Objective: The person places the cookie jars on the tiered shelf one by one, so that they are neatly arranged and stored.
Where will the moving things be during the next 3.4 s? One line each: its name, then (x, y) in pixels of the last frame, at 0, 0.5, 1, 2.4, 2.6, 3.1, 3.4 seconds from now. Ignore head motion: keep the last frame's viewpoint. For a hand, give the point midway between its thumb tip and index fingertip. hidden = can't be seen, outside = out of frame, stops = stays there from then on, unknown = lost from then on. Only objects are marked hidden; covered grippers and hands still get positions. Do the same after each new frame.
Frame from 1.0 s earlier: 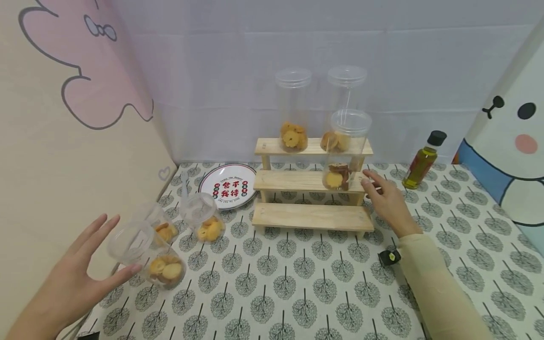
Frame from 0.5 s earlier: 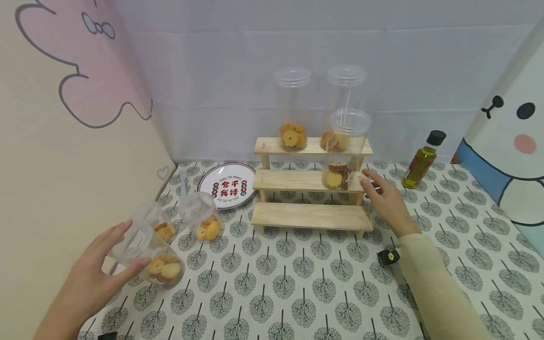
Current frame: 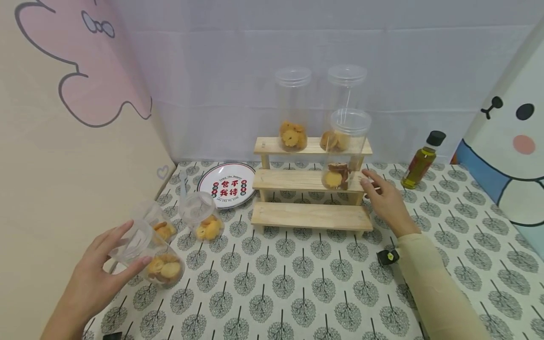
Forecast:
tall clear jar of assorted cookies: (148, 254) (147, 254) (149, 255) (216, 210) (228, 198) (259, 172) hidden
left hand: (139, 239) (138, 239) (138, 240) (213, 196) (226, 185) (261, 157) unknown

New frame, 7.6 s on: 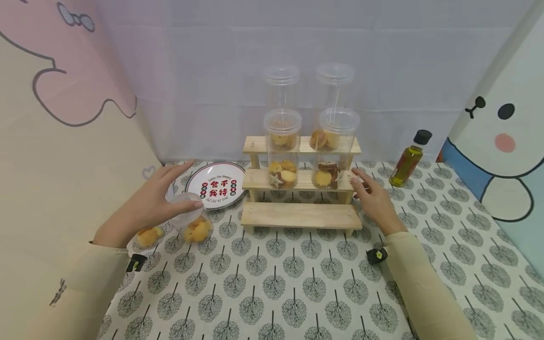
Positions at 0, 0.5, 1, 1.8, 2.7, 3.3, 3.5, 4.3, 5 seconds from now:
short wide clear jar of yellow cookies: (191, 219) (191, 219) (191, 218) (192, 218) (192, 218) (192, 217) (191, 217) (229, 207) (279, 207)
left hand: (197, 182) (190, 198) (192, 206) (192, 208) (192, 207) (192, 207) (193, 207) (234, 198) (287, 200)

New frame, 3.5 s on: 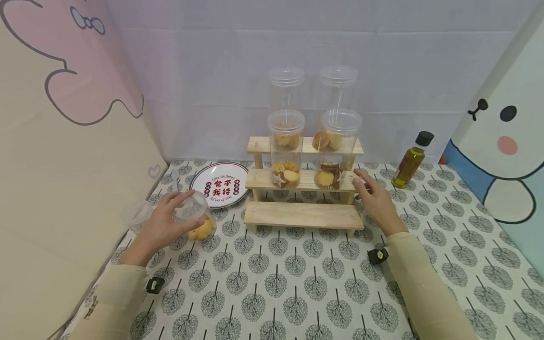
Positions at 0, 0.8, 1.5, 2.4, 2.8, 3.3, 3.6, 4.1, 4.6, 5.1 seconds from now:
short wide clear jar of yellow cookies: (196, 215) (233, 205) (281, 206) (329, 203) (333, 204) stops
left hand: (197, 205) (238, 197) (289, 199) (338, 198) (343, 199) (343, 198) (344, 197) (345, 198) (333, 200) (276, 211)

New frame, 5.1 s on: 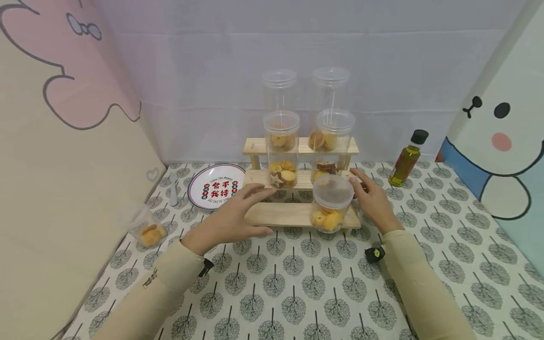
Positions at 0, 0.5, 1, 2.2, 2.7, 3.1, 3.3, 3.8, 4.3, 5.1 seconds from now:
small clear cookie jar: (144, 227) (144, 227) (144, 227) (143, 226) (144, 227) (144, 227) (144, 226) (146, 224) (158, 217) (211, 201)
left hand: (272, 211) (207, 206) (151, 206) (139, 214) (141, 213) (142, 213) (141, 213) (143, 212) (157, 204) (214, 193)

